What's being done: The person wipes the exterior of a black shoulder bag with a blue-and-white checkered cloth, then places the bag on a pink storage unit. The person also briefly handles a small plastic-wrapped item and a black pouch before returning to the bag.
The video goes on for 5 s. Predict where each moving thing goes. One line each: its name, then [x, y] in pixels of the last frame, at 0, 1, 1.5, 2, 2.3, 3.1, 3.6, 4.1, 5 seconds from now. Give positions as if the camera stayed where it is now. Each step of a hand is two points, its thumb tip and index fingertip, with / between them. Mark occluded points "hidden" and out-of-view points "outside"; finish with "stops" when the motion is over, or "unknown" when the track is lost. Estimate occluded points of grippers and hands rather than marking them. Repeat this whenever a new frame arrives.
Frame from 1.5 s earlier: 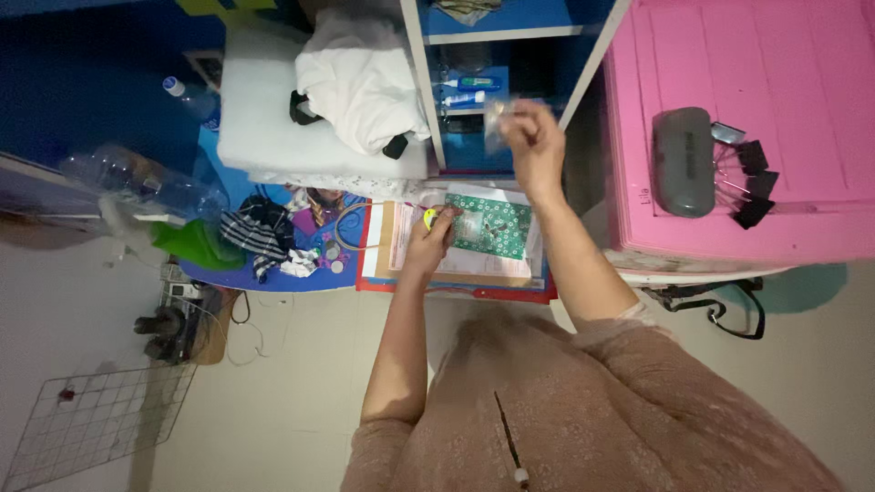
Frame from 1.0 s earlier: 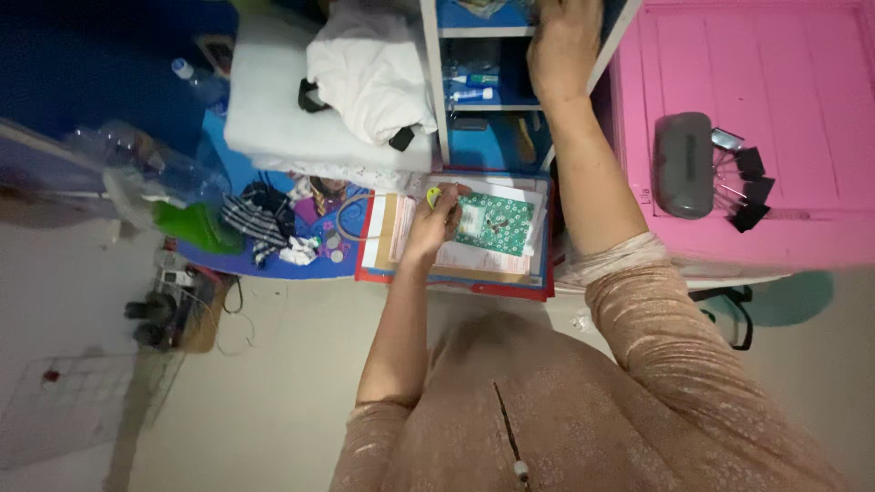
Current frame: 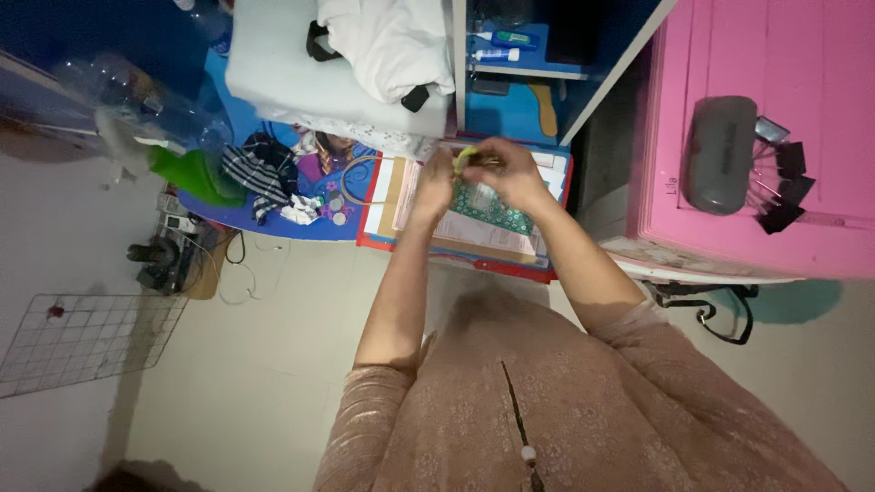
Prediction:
keys with yellow-green tag: [466, 159] [507, 120] [523, 105] hidden hidden [504, 125] stops
small pile of coins: [336, 210] [336, 210] [336, 210] [336, 210] [336, 210] [336, 210] [336, 210] [336, 210] [316, 235]
left hand: [442, 149]/[464, 155] [502, 167]/[469, 137] [475, 150]/[450, 121] [436, 180]/[418, 165] [402, 209]/[388, 198] [387, 203]/[386, 200] [438, 226]/[428, 204] [382, 234]/[364, 220] [370, 237]/[367, 237]
right hand: [469, 174]/[473, 156] [481, 186]/[466, 177] [513, 123]/[515, 114] [529, 101]/[531, 93] [544, 98]/[548, 86] [450, 210]/[445, 202] [486, 171]/[479, 168] [541, 124]/[541, 121] [374, 217]/[369, 214]

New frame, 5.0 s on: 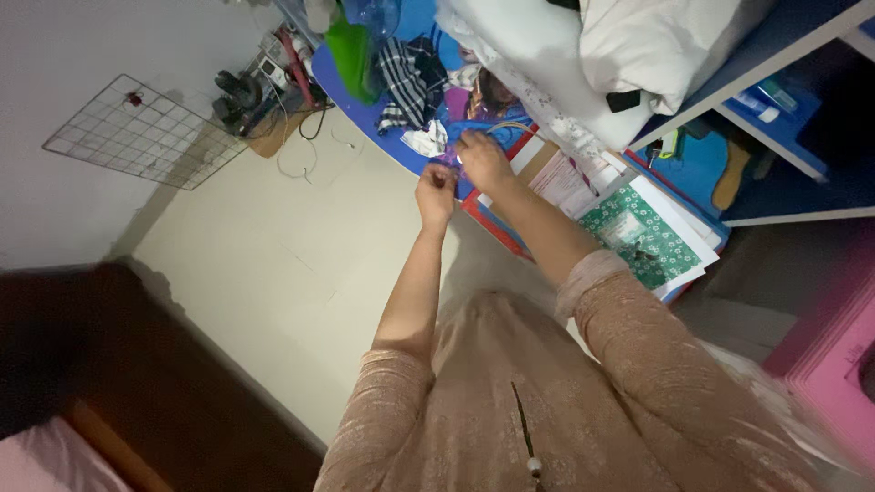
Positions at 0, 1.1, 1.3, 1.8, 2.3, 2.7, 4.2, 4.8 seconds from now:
small pile of coins: [450, 163] [438, 176] [449, 175] [593, 202] outside outside hidden hidden
left hand: [451, 174]/[448, 172] [422, 159]/[446, 156] [427, 158]/[453, 154] [491, 149]/[519, 132] [655, 169]/[653, 157] [718, 119]/[719, 116] [726, 132]/[718, 108] [698, 134]/[691, 111]
right hand: [465, 156]/[461, 150] [461, 168]/[447, 153] [458, 179]/[450, 164] [518, 172]/[518, 153] [682, 183]/[688, 167] [765, 137]/[772, 114] unknown

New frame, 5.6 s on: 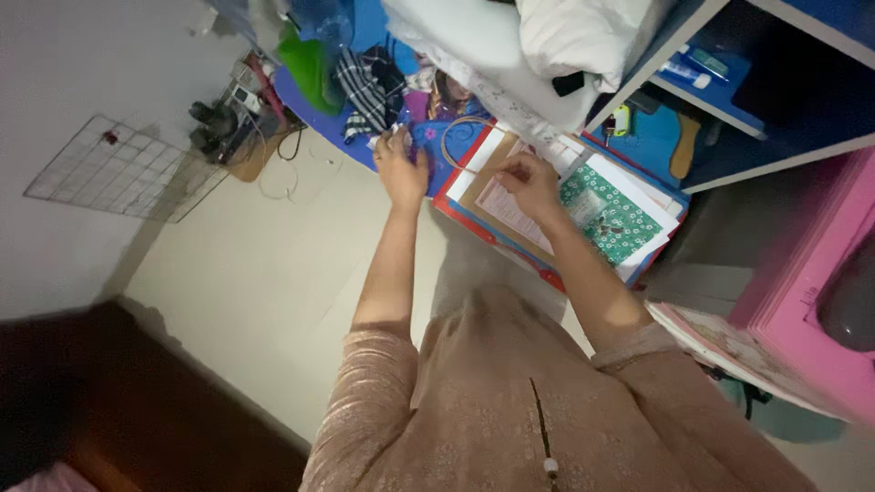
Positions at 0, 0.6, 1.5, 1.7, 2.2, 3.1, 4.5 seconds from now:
crumpled white paper: [391, 138] [411, 165] [499, 170] [525, 202] [539, 307] hidden hidden
left hand: [420, 153]/[408, 130] [413, 173]/[414, 168] [377, 129]/[370, 104] [351, 115]/[356, 110] [548, 304]/[555, 298] [572, 288]/[581, 278] [806, 348]/[828, 342]
right hand: [497, 177]/[498, 171] [468, 141]/[463, 136] [508, 145]/[501, 159] [530, 185]/[524, 190] [561, 287]/[547, 278] [589, 440]/[570, 445] [734, 406]/[734, 410]

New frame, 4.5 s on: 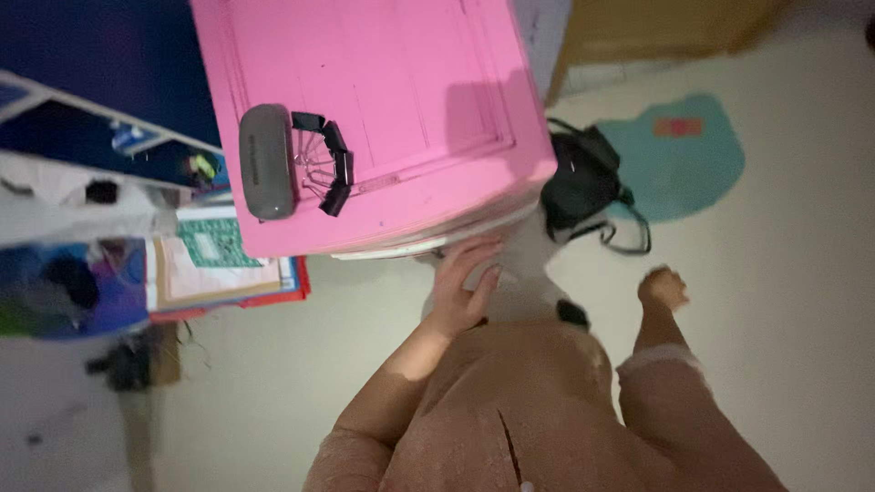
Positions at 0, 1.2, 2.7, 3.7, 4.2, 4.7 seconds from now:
black leather flap shoulder bag: [581, 164] [581, 164] [494, 143] [503, 88] [485, 153] [454, 247]
black fabric bag with strap: [581, 202] [581, 202] [525, 223] [496, 202] [440, 255] [512, 306]
left hand: [493, 269]/[494, 250] [387, 32]/[382, 19] [461, 179]/[450, 172] [448, 117]/[418, 115] [458, 155]/[411, 154] [442, 272]/[411, 286]
right hand: [650, 270]/[659, 271] [573, 106]/[604, 83] [471, 122]/[485, 105] [484, 16]/outside [461, 89]/[445, 77] [420, 227]/[398, 227]

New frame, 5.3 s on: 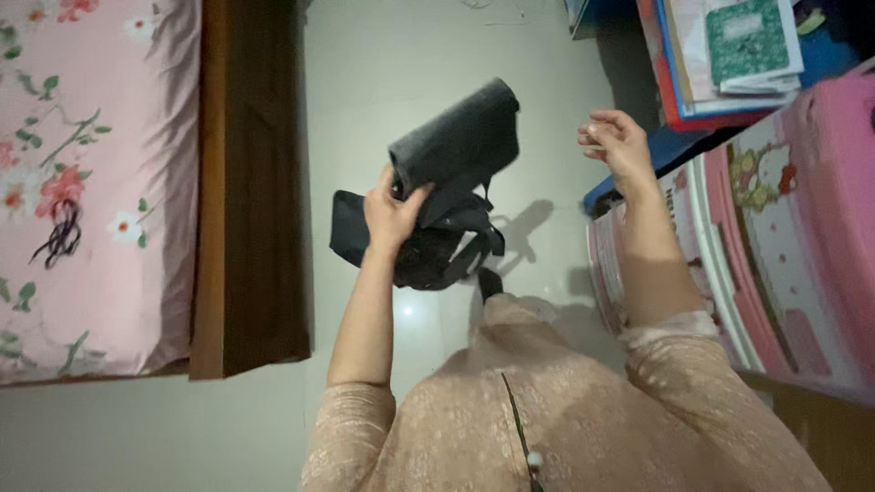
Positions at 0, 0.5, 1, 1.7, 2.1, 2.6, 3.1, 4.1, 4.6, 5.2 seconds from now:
black leather flap shoulder bag: [458, 148] [431, 24] [456, 1] [449, 1] outside [443, 7] outside outside outside [429, 2]
black fabric bag with strap: [414, 246] [394, 120] [397, 67] [402, 67] [402, 67] [420, 85] [422, 93] [418, 92] [394, 77] [385, 86]
left hand: [429, 184]/[404, 169] [408, 62]/[385, 55] [422, 31]/[407, 17] [420, 32]/[405, 23] [415, 31]/[406, 17] [430, 37]/[414, 30] [410, 13]/[400, 7] [351, 7]/[351, 0] [405, 25]/[395, 13] [396, 16]/outside
right hand: [590, 130]/[589, 118] [568, 36]/[593, 9] outside outside outside outside outside outside outside outside

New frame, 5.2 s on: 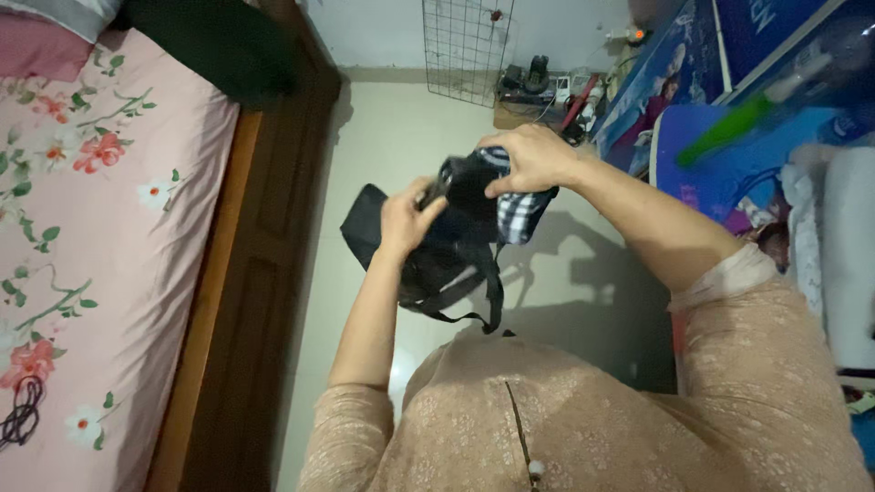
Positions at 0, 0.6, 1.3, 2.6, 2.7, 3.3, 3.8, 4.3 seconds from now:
blue-and-white checkered cloth: [514, 195] [450, 222] [519, 164] [416, 238] [427, 276] [387, 220] [392, 164] [445, 170]
black leather flap shoulder bag: [479, 191] [418, 184] [429, 199] [357, 169] [354, 171] [390, 154] [403, 210] [415, 196]
black fabric bag with strap: [427, 260] [437, 273] [501, 297] [490, 243] [482, 233] [475, 267] [461, 280] [480, 290]
left hand: [445, 200]/[431, 182] [406, 183]/[413, 177] [412, 187]/[408, 153] [394, 186]/[392, 155] [390, 185]/[389, 153] [384, 185]/[386, 154] [390, 182]/[405, 145] [417, 181]/[404, 165]
right hand: [492, 196]/[481, 148] [439, 234]/[430, 171] [509, 189]/[491, 143] [438, 271]/[402, 255] [461, 284]/[413, 277] [409, 261]/[376, 253] [408, 241]/[396, 171] [445, 178]/[453, 158]

